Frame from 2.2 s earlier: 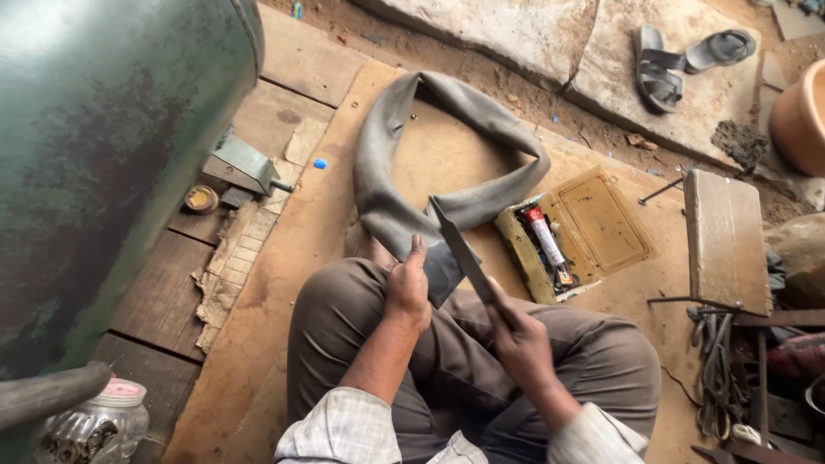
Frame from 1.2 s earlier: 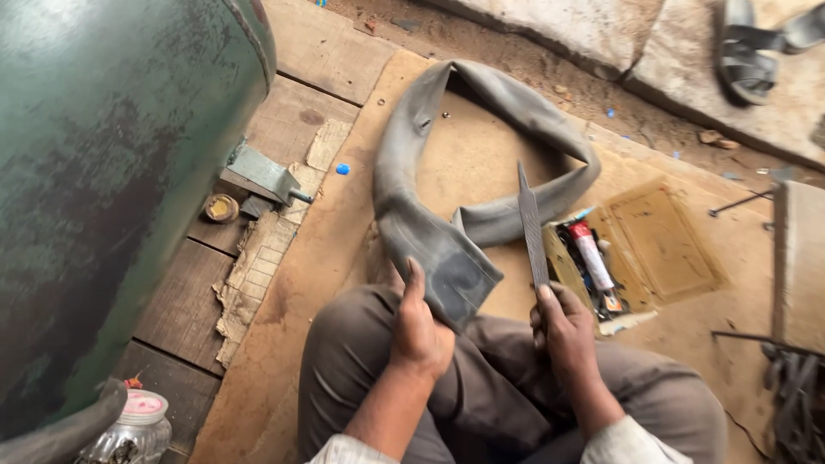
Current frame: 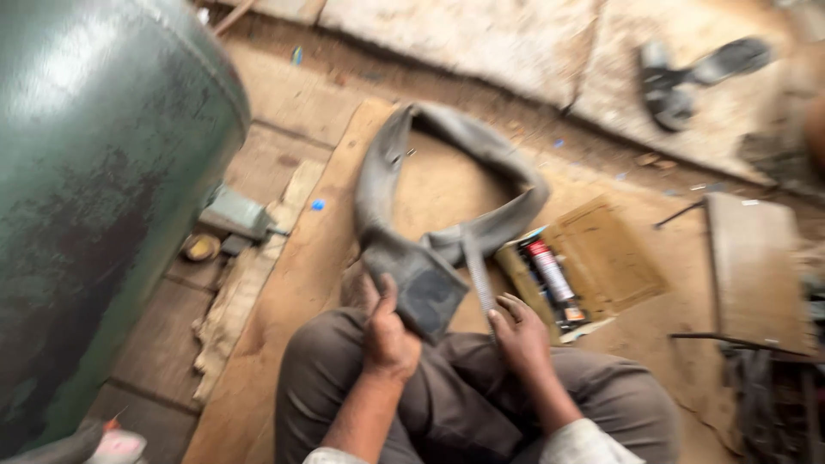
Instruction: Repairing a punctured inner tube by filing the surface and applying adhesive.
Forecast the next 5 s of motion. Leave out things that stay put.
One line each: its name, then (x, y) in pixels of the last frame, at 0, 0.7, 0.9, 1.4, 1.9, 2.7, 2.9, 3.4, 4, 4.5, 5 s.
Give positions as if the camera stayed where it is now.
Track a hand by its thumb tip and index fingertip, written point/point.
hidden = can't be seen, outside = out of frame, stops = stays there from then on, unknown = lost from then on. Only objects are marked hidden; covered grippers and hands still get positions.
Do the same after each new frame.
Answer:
grey rubber inner tube: (383, 242) (374, 242) (375, 247) (373, 241) (387, 243) (399, 236) (398, 237) (397, 240) (395, 240) stops
flat metal file: (482, 284) (484, 267) stops
left hand: (384, 273)/(382, 250) (391, 279)/(418, 266) (386, 279)/(390, 252) (384, 275)/(399, 250) (405, 272)/(390, 243) (433, 278)/(399, 251) (426, 277)/(396, 252) (425, 278)/(396, 256) (423, 279)/(393, 258) (420, 279)/(413, 266) (420, 277)/(389, 254)
right hand: (493, 311)/(503, 295) (451, 291)/(422, 302) (517, 247)/(487, 242) (486, 258)/(471, 238) (494, 296)/(487, 280) (472, 290)/(459, 287) (472, 290)/(460, 288) (471, 288)/(459, 288) (469, 290)/(457, 290) stops

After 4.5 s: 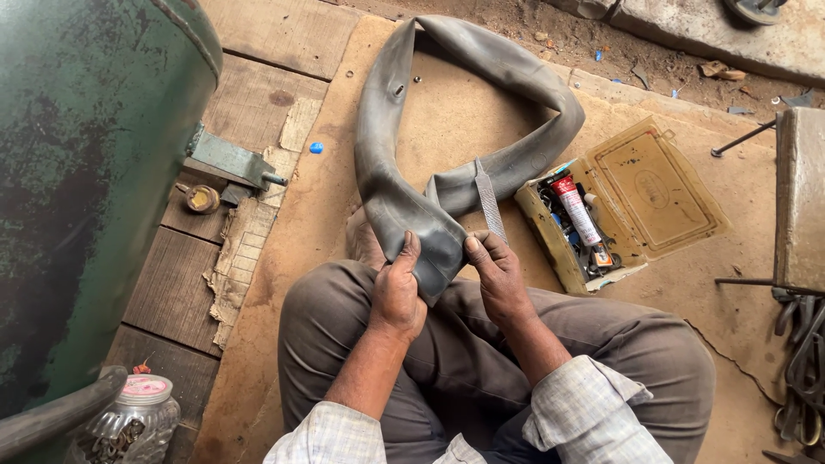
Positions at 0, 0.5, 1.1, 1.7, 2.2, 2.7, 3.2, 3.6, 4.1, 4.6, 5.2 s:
left hand: (409, 234)/(409, 219) (405, 233)/(378, 206) (406, 233)/(385, 205) (411, 233)/(388, 205) (403, 233)/(417, 221) (404, 234)/(421, 224) (404, 235)/(418, 225) (404, 235)/(412, 224) (405, 233)/(424, 227) stops

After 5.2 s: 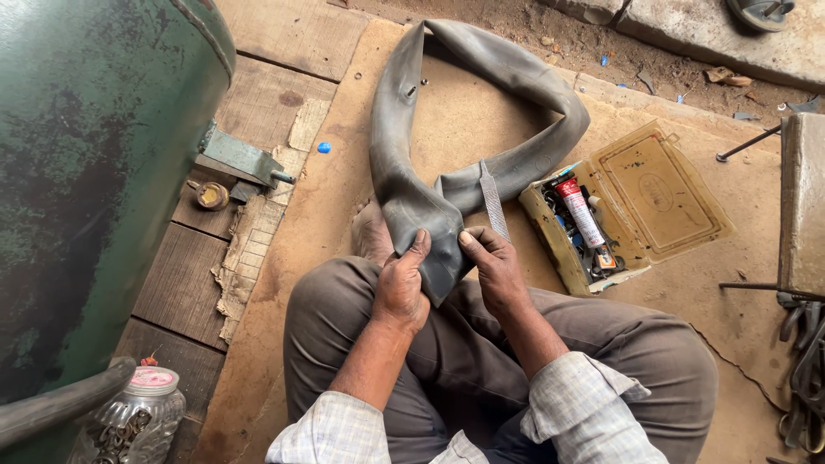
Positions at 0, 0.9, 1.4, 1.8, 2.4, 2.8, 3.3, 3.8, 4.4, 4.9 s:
grey rubber inner tube: (397, 186) (400, 180) (402, 178) (401, 182) (425, 180) (427, 181) (428, 181) (426, 182) (425, 175) (388, 181)
flat metal file: (498, 217) (498, 217) (498, 217) (498, 217) (498, 217) (498, 217) (498, 217) (498, 217) (512, 219) (576, 188)
left hand: (420, 231)/(429, 219) (423, 238)/(435, 227) (424, 236)/(439, 224) (427, 242)/(444, 230) (480, 293)/(483, 274) (480, 294)/(485, 270) (479, 293)/(486, 272) (479, 292)/(482, 275) (465, 275)/(466, 235) (434, 248)/(446, 233)
right hand: (463, 238)/(457, 239) (480, 229)/(472, 230) (474, 231)/(465, 233) (484, 229)/(475, 231) (502, 225)/(496, 223) (498, 226)/(494, 227) (493, 224)/(487, 227) (491, 224)/(484, 229) (512, 243)/(538, 232) (556, 242)/(549, 234)

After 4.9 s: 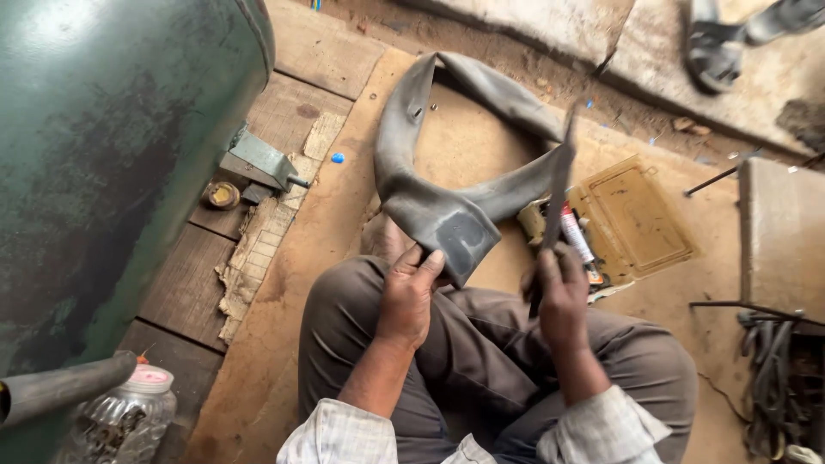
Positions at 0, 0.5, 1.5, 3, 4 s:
flat metal file: (556, 213) (463, 206) (463, 251) (578, 220) (639, 271)
left hand: (439, 253)/(450, 240) (436, 247)/(447, 250) (431, 245)/(442, 248) (439, 248)/(451, 234) (436, 255)/(436, 264)
right hand: (546, 254)/(538, 248) (469, 259)/(479, 220) (475, 304)/(480, 266) (590, 257)/(598, 259) (675, 295)/(676, 298)

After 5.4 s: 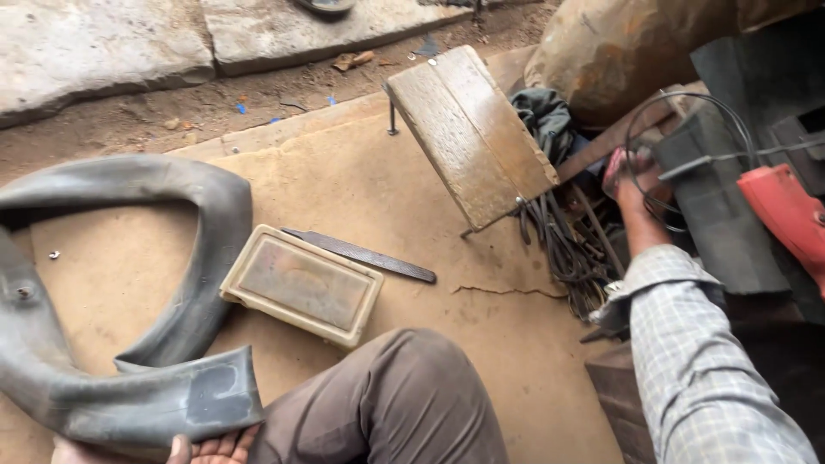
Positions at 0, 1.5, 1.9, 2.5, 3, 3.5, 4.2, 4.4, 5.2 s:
grey rubber inner tube: (64, 389) (88, 434) (94, 431) (100, 428) (85, 432) (89, 429) (89, 425) (101, 421) (119, 421)
round red adhesive tin: (632, 170) (289, 337) (273, 345) (285, 348) stops
left hand: (174, 436)/(206, 415) outside outside outside outside outside outside outside outside
right hand: (623, 171)/(649, 173) (266, 393)/(289, 306) (248, 408)/(250, 327) (321, 289)/(329, 258) (319, 293)/(320, 278) (307, 315)/(307, 298) (280, 314)/(298, 259) (228, 417)/(219, 350) (248, 407)/(229, 354)

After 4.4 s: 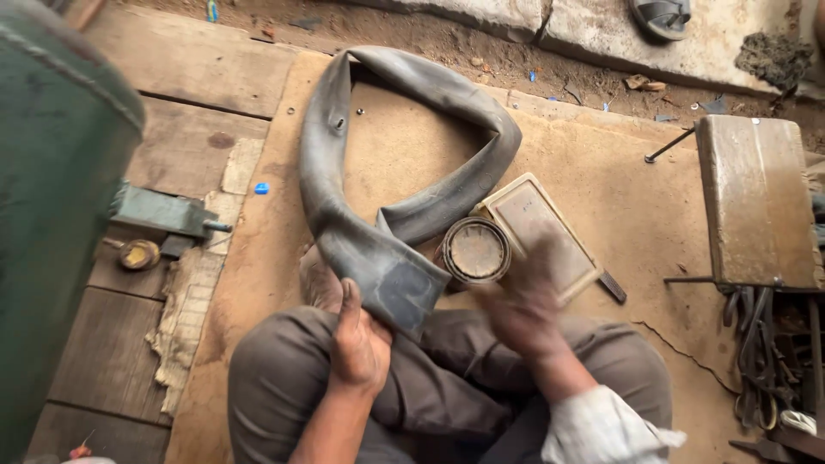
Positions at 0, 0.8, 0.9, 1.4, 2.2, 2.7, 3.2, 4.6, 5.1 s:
flat metal file: (610, 285) (610, 285) (610, 285) hidden hidden (570, 253) (566, 182) (645, 190) (605, 271)
yellowish plastic box with hinged lid: (539, 235) (539, 235) (539, 235) (539, 235) (539, 235) (539, 235) (539, 235) (646, 212) (663, 237)
round red adhesive tin: (474, 251) (474, 251) (474, 251) (464, 254) (463, 244) (465, 246) (467, 243) (467, 243) (470, 233)
left hand: (346, 279)/(356, 250) (364, 310)/(367, 282) (369, 324)/(340, 285) (484, 286)/(454, 218) (488, 286)/(464, 210) (488, 290)/(463, 211) (486, 282)/(459, 210) (491, 284)/(465, 208) (487, 278)/(462, 200)
right hand: (467, 278)/(508, 224) (474, 281)/(500, 232) (518, 267)/(546, 224) (583, 272)/(589, 254) (553, 227)/(575, 197) (595, 274)/(597, 267) (557, 238)/(578, 235) (632, 214)/(644, 213) (564, 268)/(573, 240)

